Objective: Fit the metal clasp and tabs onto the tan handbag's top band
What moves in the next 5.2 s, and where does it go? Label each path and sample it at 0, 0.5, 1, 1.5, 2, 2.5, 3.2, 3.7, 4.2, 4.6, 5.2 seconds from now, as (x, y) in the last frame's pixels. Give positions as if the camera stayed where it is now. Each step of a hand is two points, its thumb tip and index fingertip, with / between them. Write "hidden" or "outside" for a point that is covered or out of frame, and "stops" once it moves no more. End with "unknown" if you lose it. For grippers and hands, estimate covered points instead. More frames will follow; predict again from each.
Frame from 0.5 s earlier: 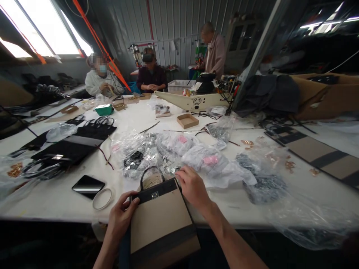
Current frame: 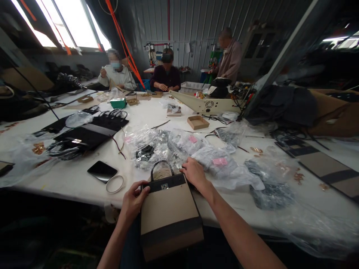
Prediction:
tan handbag with black top band: (169, 211) (168, 210) (168, 211) (167, 212) (167, 213) (164, 219) (161, 205) (163, 211) (163, 216) stops
small silver metal tab: hidden hidden hidden hidden (178, 186) hidden hidden hidden (151, 186) (146, 188) (147, 188)
left hand: (149, 188)/(147, 184) (148, 188)/(147, 184) (147, 188)/(147, 184) (143, 194)/(147, 184) (143, 194)/(147, 185) (143, 195)/(144, 184) (141, 193)/(144, 187) stops
right hand: (181, 168)/(184, 172) (187, 161)/(184, 161) (189, 168)/(187, 170) (187, 168)/(187, 170) (170, 187)/(174, 191) (149, 201)/(145, 191) (148, 193)/(144, 195) (147, 193)/(144, 196) (147, 187)/(143, 181) (143, 192)/(141, 193) (145, 190)/(141, 191)

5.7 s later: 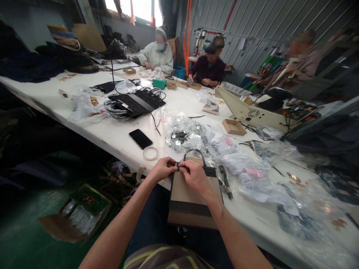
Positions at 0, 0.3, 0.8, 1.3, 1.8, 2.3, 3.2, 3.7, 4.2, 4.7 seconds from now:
small silver metal tab: hidden hidden hidden hidden (201, 181) (221, 184) (218, 176) (216, 172) (212, 171) hidden
left hand: (177, 169)/(177, 165) (177, 169)/(177, 165) (177, 169)/(176, 165) (178, 169)/(176, 166) (179, 169)/(177, 165) (197, 169)/(201, 161) (206, 177)/(212, 167) stops
right hand: (182, 167)/(178, 168) (182, 168)/(178, 168) (182, 171)/(179, 168) (187, 170)/(181, 165) (202, 184)/(207, 181) (223, 184)/(224, 181) (216, 176)/(211, 175) (218, 174)/(215, 167) (216, 173)/(211, 172) (215, 176)/(211, 172)

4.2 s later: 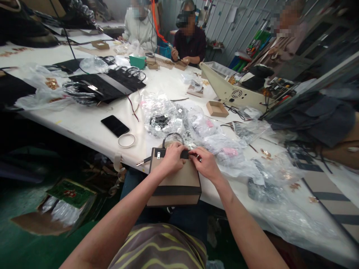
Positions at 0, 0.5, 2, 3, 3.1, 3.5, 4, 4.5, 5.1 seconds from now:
black-handled pliers: hidden hidden (204, 161) (199, 150) (196, 149) (192, 146) (199, 150) (192, 143) (193, 149)
left hand: (183, 161)/(188, 150) (184, 160)/(188, 150) (186, 154)/(187, 150) stops
right hand: (192, 155)/(188, 155) (191, 159)/(187, 155) (199, 150)/(204, 152) (198, 135)/(197, 151) (196, 135)/(196, 151) (192, 136)/(193, 150) (199, 131)/(200, 148) (190, 121)/(197, 136) (193, 134)/(193, 151)

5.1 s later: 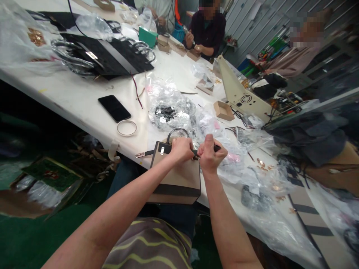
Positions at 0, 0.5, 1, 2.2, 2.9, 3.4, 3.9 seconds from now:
black-handled pliers: (206, 152) (204, 137) hidden (209, 151) (172, 143) (171, 146) (168, 141)
left hand: (189, 154)/(192, 151) (190, 155)/(192, 150) (190, 154)/(192, 151) (160, 150)/(159, 146) (158, 150)/(153, 153) (159, 151)/(153, 152) (160, 150)/(160, 151)
right hand: (210, 135)/(204, 153) (207, 115)/(207, 134) unknown

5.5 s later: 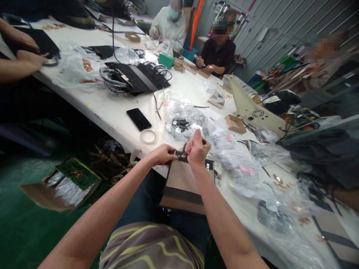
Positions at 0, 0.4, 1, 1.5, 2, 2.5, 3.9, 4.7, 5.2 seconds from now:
tan handbag with black top band: (188, 183) (187, 185) (189, 188) (194, 186) (209, 184) (217, 185) stops
black-handled pliers: (193, 149) (189, 146) (194, 153) (205, 154) (234, 185) hidden (232, 182) stops
beige tape strip: (135, 155) (135, 155) (135, 155) (135, 155) (135, 155) (135, 155) (133, 159) (169, 160) (180, 163)
left hand: (179, 160)/(177, 161) (179, 160)/(178, 159) (180, 160)/(178, 160) (180, 159)/(179, 158) (183, 158)/(180, 153) (184, 157)/(179, 151) (137, 153)/(137, 162) (168, 163)/(173, 162) unknown
right hand: (199, 129)/(196, 147) (194, 120)/(195, 137) (200, 134)/(194, 151) (217, 129)/(215, 147) (225, 160)/(228, 171) (226, 165)/(224, 160) (186, 180)/(180, 176) (181, 157)/(178, 156) (188, 167)/(182, 168)

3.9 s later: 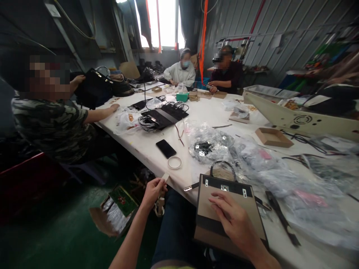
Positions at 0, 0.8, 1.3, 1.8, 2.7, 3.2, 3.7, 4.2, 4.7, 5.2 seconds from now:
beige tape strip: (163, 183) (193, 182) (205, 185) (216, 188) (222, 185) (223, 187) (219, 188) (205, 189) (213, 195) (178, 209)
left hand: (166, 177)/(167, 186) (193, 186)/(197, 184) unknown
right hand: (215, 205)/(208, 200) (202, 179)/(199, 177) (210, 189)/(204, 189) (231, 189)/(227, 185) (233, 184)/(233, 178) (234, 185)/(233, 180) (225, 184)/(224, 191) (221, 198)/(220, 184) (229, 197)/(226, 187) (224, 200)/(224, 205)

